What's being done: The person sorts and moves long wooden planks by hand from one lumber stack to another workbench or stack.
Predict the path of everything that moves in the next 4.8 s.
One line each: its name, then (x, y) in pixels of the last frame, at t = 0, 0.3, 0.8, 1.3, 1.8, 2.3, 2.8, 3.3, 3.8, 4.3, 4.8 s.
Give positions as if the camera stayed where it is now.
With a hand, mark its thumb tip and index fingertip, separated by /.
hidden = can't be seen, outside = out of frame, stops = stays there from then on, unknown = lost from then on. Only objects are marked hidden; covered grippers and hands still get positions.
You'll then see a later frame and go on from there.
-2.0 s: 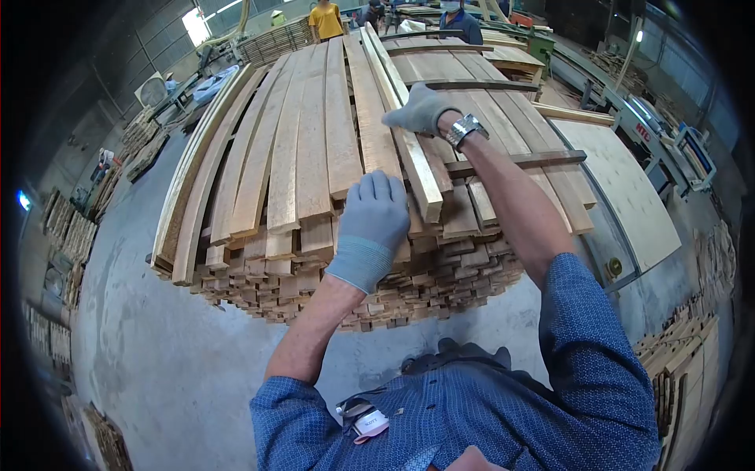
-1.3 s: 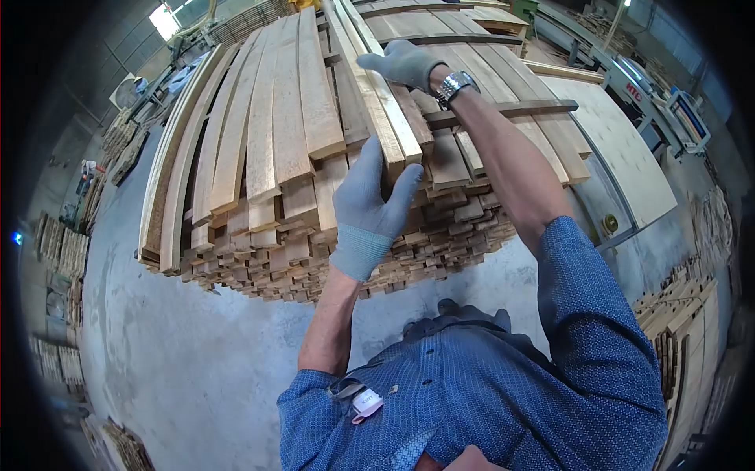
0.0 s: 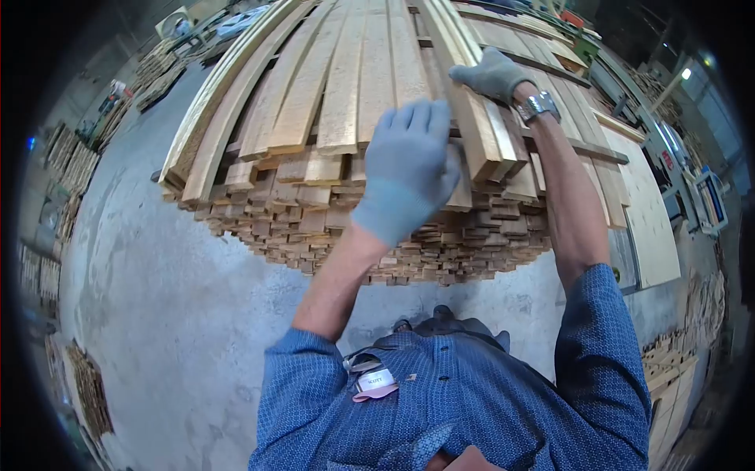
bundle of wooden planks: (464, 59) (459, 55) (463, 55) (469, 62) (459, 58) (455, 55) (456, 57) (459, 61) (461, 58) (446, 56) (445, 59)
warped wooden plank: (375, 59) (375, 59) (375, 59) (375, 59) (375, 59) (377, 51) (386, 43) (419, 66) (422, 66) (424, 58) (430, 65)
long wooden plank: (407, 53) (406, 48) (442, 53) (449, 66) (440, 64) (438, 65) (437, 61) (439, 67) (445, 64) hidden hidden
left hand: (448, 148)/(446, 104) (413, 129)/(421, 113) (475, 169)/(460, 122) (480, 172)/(464, 125) (483, 175)/(468, 127) (391, 147)/(389, 117) (418, 133)/(405, 110) (462, 178)/(442, 125) (464, 179)/(450, 122) (464, 173)/(442, 121) (477, 209)/(457, 146)
right hand: (453, 73)/(481, 71) (451, 76)/(481, 74) (457, 75)/(487, 68) (449, 69)/(471, 78) (423, 77)/(468, 77) (441, 73)/(472, 65) (442, 79)/(472, 67) (443, 76)/(464, 75) (436, 76)/(463, 86) (406, 73)/(466, 67) (434, 91)/(480, 71)

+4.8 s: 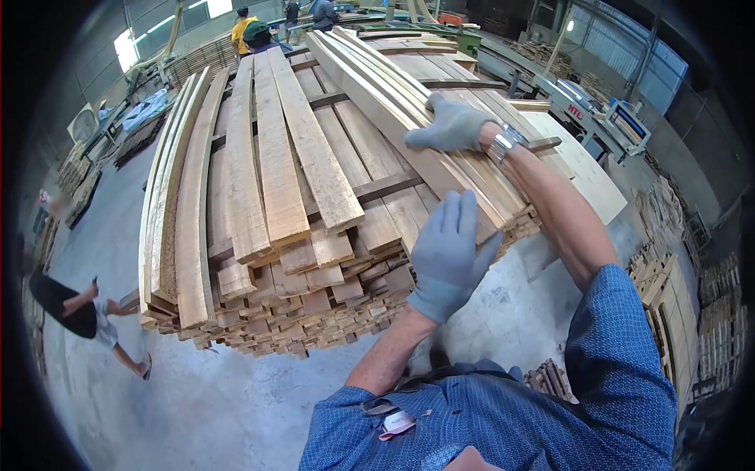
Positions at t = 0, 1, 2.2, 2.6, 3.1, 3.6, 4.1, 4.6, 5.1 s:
warped wooden plank: (383, 115) (399, 107) (401, 103) (423, 107) (518, 75) (626, 140) (617, 228) (615, 188) (560, 139)
long wooden plank: hidden (412, 112) (420, 100) (417, 95) (448, 114) hidden hidden hidden hidden
left hand: (493, 236)/(467, 191) (467, 238)/(438, 190) (415, 196)/(418, 192) (437, 226)/(427, 208) (527, 314)/(495, 271) (527, 314)/(537, 277) (530, 326)/(519, 303) (583, 287)/(571, 278) (561, 221)/(552, 223)
right hand: (412, 142)/(436, 111) (430, 135)/(440, 114) (437, 137)/(442, 116) (432, 132)/(442, 114) (485, 7)/(442, 32) (633, 109)/(616, 96) (622, 222)/(610, 225) (624, 185)/(619, 186) (599, 252)/(595, 257)

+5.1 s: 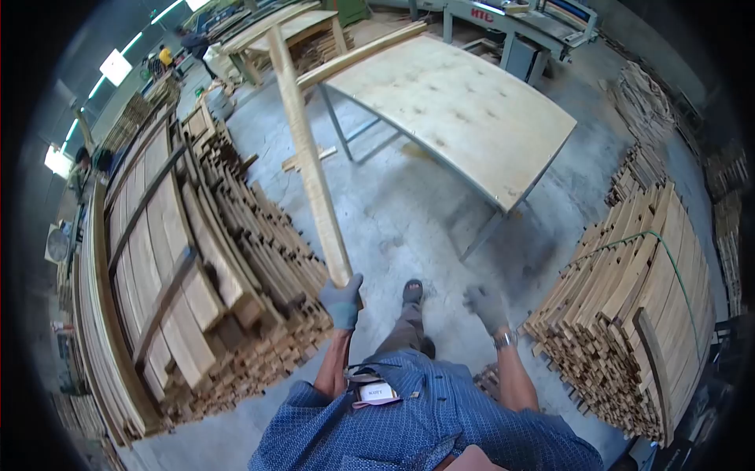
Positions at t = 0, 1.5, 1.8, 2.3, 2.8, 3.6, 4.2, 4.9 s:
warped wooden plank: (303, 141) (299, 31) (316, 18) (338, 33) hidden hidden hidden hidden
left hand: (358, 276)/(350, 278) (289, 71)/(282, 78) (309, 50)/(303, 57) (314, 50)/(312, 54) (280, 85)/(277, 83) (143, 318)/(111, 343) (157, 445)/(155, 447) (126, 410)/(119, 406)
right hand: (470, 287)/(467, 293) (374, 95)/(378, 101) (366, 92)/(369, 98) (366, 104)/(371, 109) (343, 103)/(346, 105) (298, 133)/(302, 139) (92, 242)/(92, 238) (111, 284)/(109, 271)

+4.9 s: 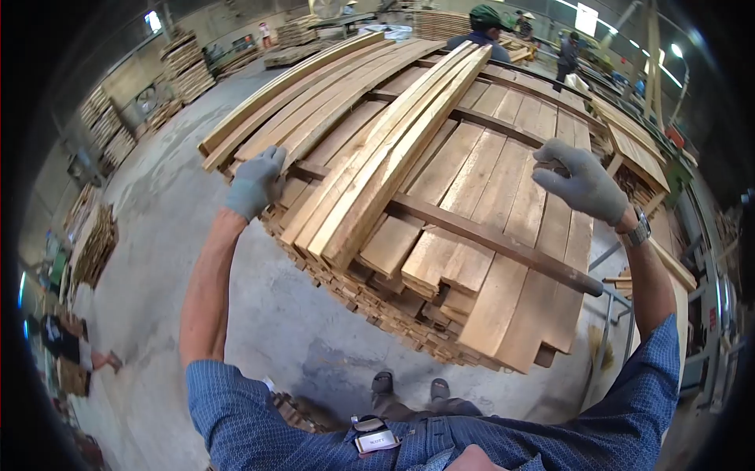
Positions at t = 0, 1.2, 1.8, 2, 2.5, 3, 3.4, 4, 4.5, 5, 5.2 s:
bundle of wooden planks: (401, 135) (424, 136) (426, 139) (426, 135) (395, 124) (396, 124) (407, 154) (487, 239) (532, 366) (598, 391) (638, 374)
rough pale wooden plank: (336, 97) (281, 129) (288, 126) (295, 126) (351, 132) (370, 137) (391, 162) (462, 237) (521, 420) (620, 444) (652, 393)
left hand: (280, 171)/(281, 157) (259, 201)/(277, 203) (272, 203)/(283, 195) (281, 216)/(291, 201) (288, 244)/(297, 218) (318, 257)/(304, 223) (324, 320)/(328, 277) (409, 276)/(467, 314) (498, 328)/(533, 285) (623, 410)/(629, 365) (656, 398)/(660, 370)
right hand: (541, 174)/(542, 161) (416, 109)/(439, 127) (415, 106)/(441, 125) (408, 105)/(433, 127) (362, 117)/(424, 108) (363, 125)/(419, 98) (385, 150)/(439, 124) (445, 264)/(499, 205) outside/(576, 401) outside/(640, 440) (634, 440)/(675, 404)

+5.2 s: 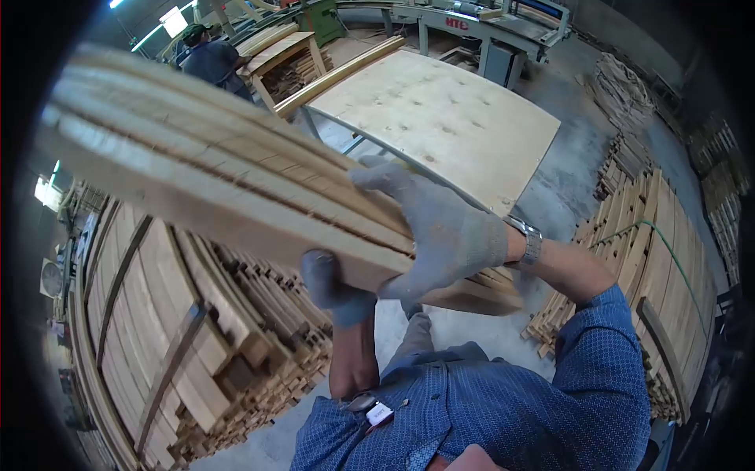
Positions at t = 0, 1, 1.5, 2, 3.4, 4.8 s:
bundle of wooden planks: (330, 218) (406, 118) (415, 108) (387, 102) (357, 67) (349, 78)
rough pale wooden plank: (313, 241) (408, 124) (419, 114) (391, 106) (364, 69) (354, 79)
left hand: (305, 250)/(308, 201) (364, 134)/(378, 135) (386, 131)/(384, 103) (376, 116)/(374, 97) (357, 77)/(348, 64) (344, 70)/(334, 72)
right hand: (388, 280)/(364, 180) (434, 116)/(417, 106) (434, 115)/(413, 108) (419, 99)/(407, 89) (373, 92)/(383, 90) (356, 73)/(363, 80)

